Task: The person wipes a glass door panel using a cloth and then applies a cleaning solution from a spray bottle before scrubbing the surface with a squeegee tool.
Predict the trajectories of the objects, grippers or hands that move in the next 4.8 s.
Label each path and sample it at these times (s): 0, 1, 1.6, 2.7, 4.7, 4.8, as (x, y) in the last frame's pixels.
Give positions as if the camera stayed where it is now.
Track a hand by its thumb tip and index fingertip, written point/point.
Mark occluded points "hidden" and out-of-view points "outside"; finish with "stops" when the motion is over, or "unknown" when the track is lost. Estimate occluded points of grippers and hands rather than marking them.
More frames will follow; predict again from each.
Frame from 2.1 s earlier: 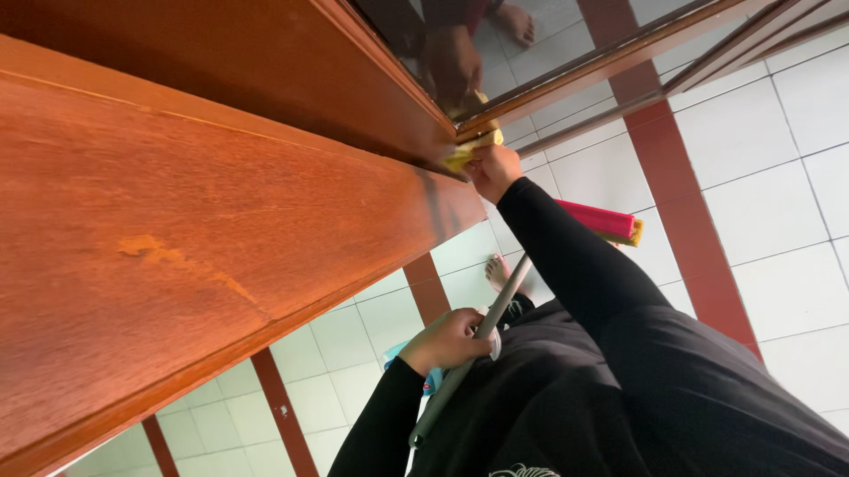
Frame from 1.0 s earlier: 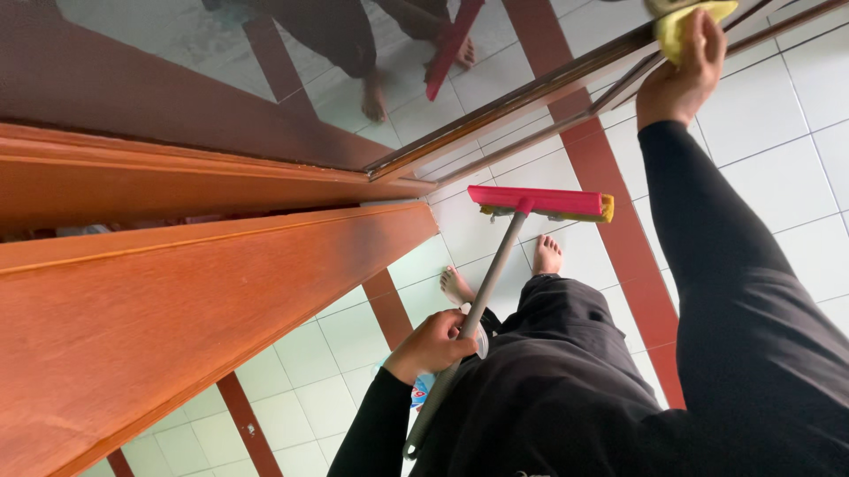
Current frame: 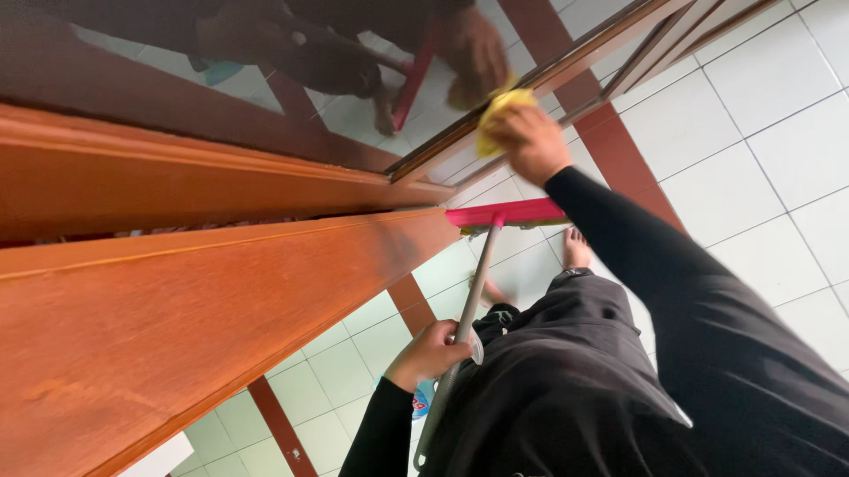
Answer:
yellow cloth: (501, 117) (468, 130) (552, 349) (536, 410) hidden outside
pink squeegee with grey handle: (483, 265) (492, 251) (500, 346) (605, 415) (547, 249) (547, 250)
clear spray bottle: (423, 395) (419, 383) (395, 442) (479, 469) hidden hidden
left hand: (470, 349)/(468, 347) (470, 340)/(470, 334) (470, 414)/(465, 396) (537, 472)/(536, 422) (476, 312)/(474, 303) (477, 312)/(474, 303)
right hand: (496, 139)/(486, 131) (474, 140)/(467, 133) (563, 355)/(558, 324) (546, 417)/(538, 399) outside outside

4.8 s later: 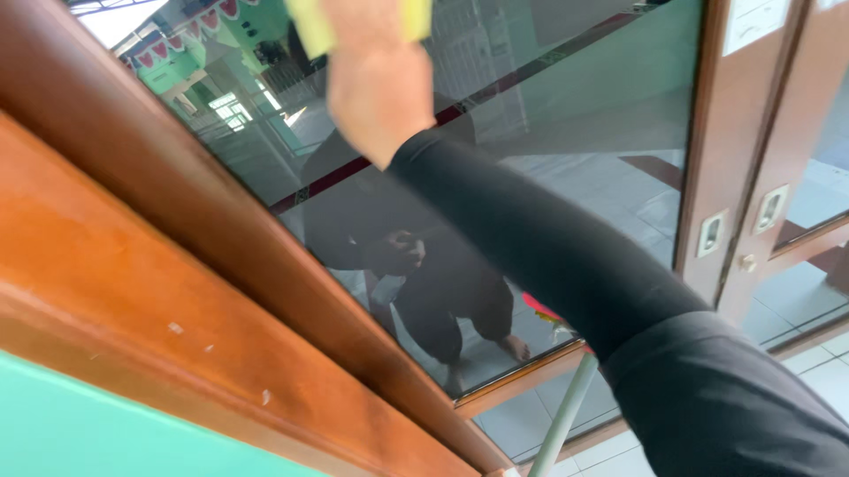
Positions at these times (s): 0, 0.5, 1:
yellow cloth: (358, 16) (308, 118) outside
pink squeegee with grey handle: (572, 400) (535, 382) (531, 371)
right hand: (352, 48)/(346, 28) (354, 146)/(298, 140) outside

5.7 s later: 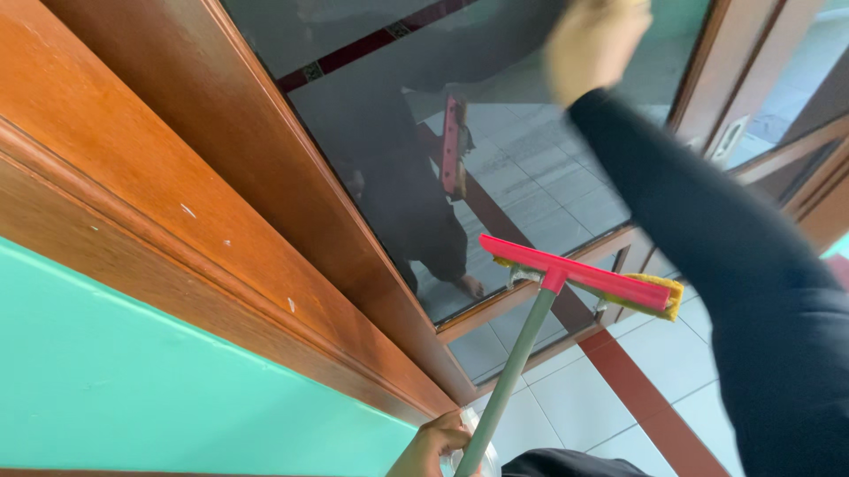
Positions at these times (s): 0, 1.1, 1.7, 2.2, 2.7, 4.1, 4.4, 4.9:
yellow cloth: hidden (691, 101) (628, 144) (670, 13) hidden (391, 315) (578, 447) (674, 467)
pink squeegee with grey handle: (529, 331) (584, 340) (573, 321) (547, 317) (549, 317) (514, 446) outside (674, 372)
clear spray bottle: (478, 444) (522, 438) (519, 418) (497, 415) (496, 408) outside outside outside
left hand: (480, 464)/(478, 457) (518, 469)/(522, 457) (518, 449)/(518, 441) (504, 439)/(496, 437) (496, 423)/(495, 426) outside outside outside
right hand: outside (699, 89)/(704, 64) (649, 116)/(615, 126) (662, 42)/(636, 28) unknown

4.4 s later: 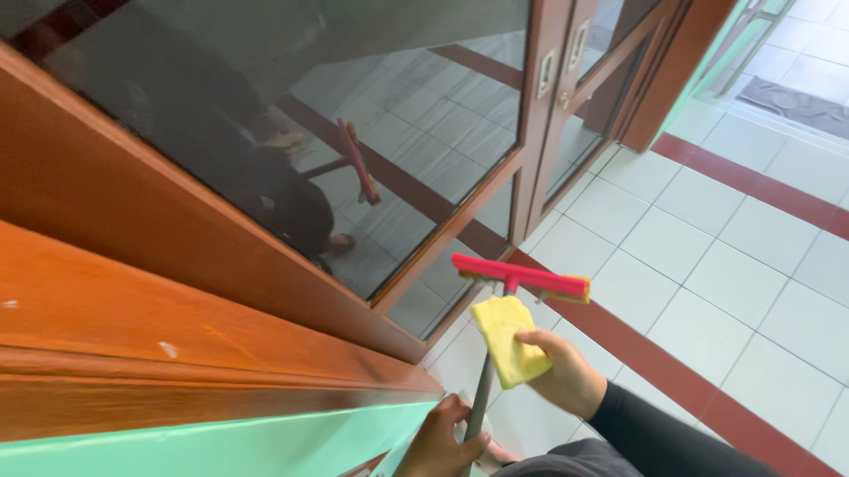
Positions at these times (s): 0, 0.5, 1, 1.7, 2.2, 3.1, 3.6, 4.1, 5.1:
yellow cloth: (509, 341) (576, 331) (598, 344) (513, 426) outside (453, 449) (421, 416) (548, 476) (536, 443)
pink squeegee with grey handle: (484, 382) (561, 264) (580, 268) (532, 340) (499, 393) (507, 382) (565, 380) (652, 352) (575, 362)
clear spray bottle: (406, 448) (484, 400) (519, 431) outside outside outside (495, 426) (551, 391) (676, 306)
left hand: (487, 439)/(478, 428) (563, 372)/(546, 362) (598, 389)/(586, 371) (536, 475)/(516, 432) outside/(455, 471) (445, 453)/(465, 427) (420, 434)/(441, 423) outside/(557, 462) (548, 449)/(531, 451)
right hand: (519, 335)/(499, 329) (593, 339)/(568, 329) (613, 346)/(586, 338) (530, 431)/(520, 439) outside/(461, 474) outside/(465, 433) (506, 437)/(508, 404) (566, 407)/(569, 380) (695, 299)/(702, 275)

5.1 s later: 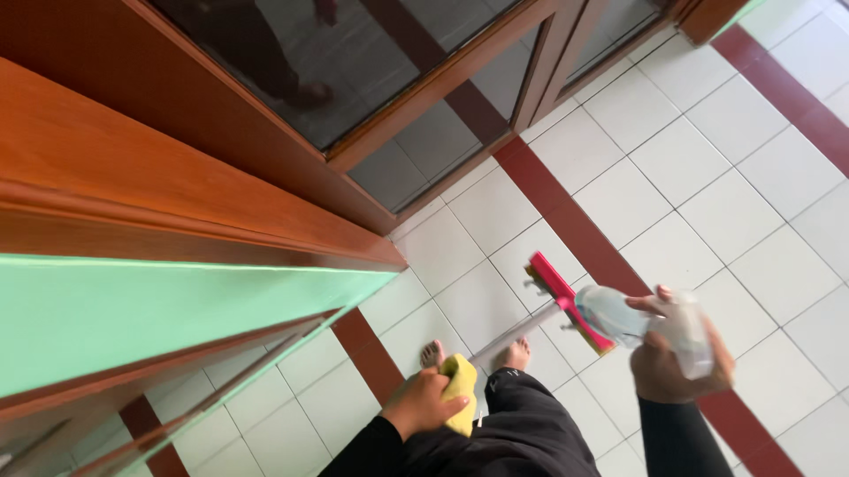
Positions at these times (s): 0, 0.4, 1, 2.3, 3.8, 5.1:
yellow cloth: (459, 392) (493, 321) (480, 264) (484, 273) (474, 263) (478, 258)
pink squeegee with grey handle: (520, 329) (530, 258) (518, 208) (515, 237) (486, 238) (504, 216)
clear spray bottle: (630, 319) (603, 238) (488, 211) (485, 220) (499, 222) (470, 223)
left hand: (467, 401)/(453, 397) (500, 325)/(490, 323) (486, 266)/(478, 266) (488, 276)/(477, 278) (480, 264)/(472, 266) (482, 261)/(473, 264)
right hand: (650, 322)/(672, 292) (618, 216)/(601, 222) (482, 198)/(484, 203) (474, 209)/(479, 217) (497, 204)/(494, 206) (457, 217)/(465, 223)

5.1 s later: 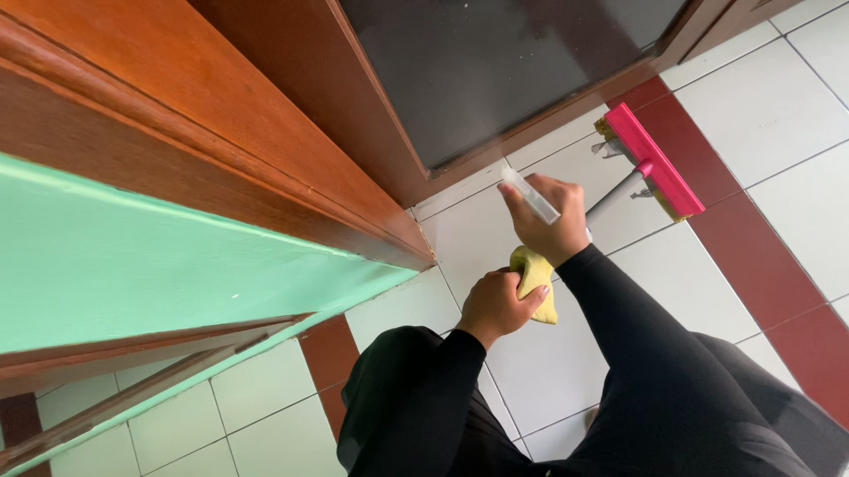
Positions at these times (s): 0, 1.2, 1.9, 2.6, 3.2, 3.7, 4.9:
yellow cloth: (535, 282) (540, 294) (542, 299) (540, 300) (542, 301) (544, 301) (523, 296)
pink squeegee with grey handle: (604, 201) (602, 242) (604, 245) (610, 246) (634, 232) (607, 249) (574, 248)
clear spray bottle: (531, 201) (672, 135) (664, 182) (557, 222) (579, 175) (687, 118) (683, 239)
left hand: (545, 288)/(523, 292) (551, 302)/(528, 306) (551, 305)/(529, 310) (549, 308)/(532, 311) (553, 309)/(537, 310) (554, 310)/(536, 312) (534, 303)/(512, 306)
right hand: (501, 185)/(520, 202) (723, 76)/(688, 98) (672, 123)/(665, 138) (519, 209)/(530, 206) (545, 152)/(560, 170) (754, 52)/(720, 59) (705, 206)/(705, 206)

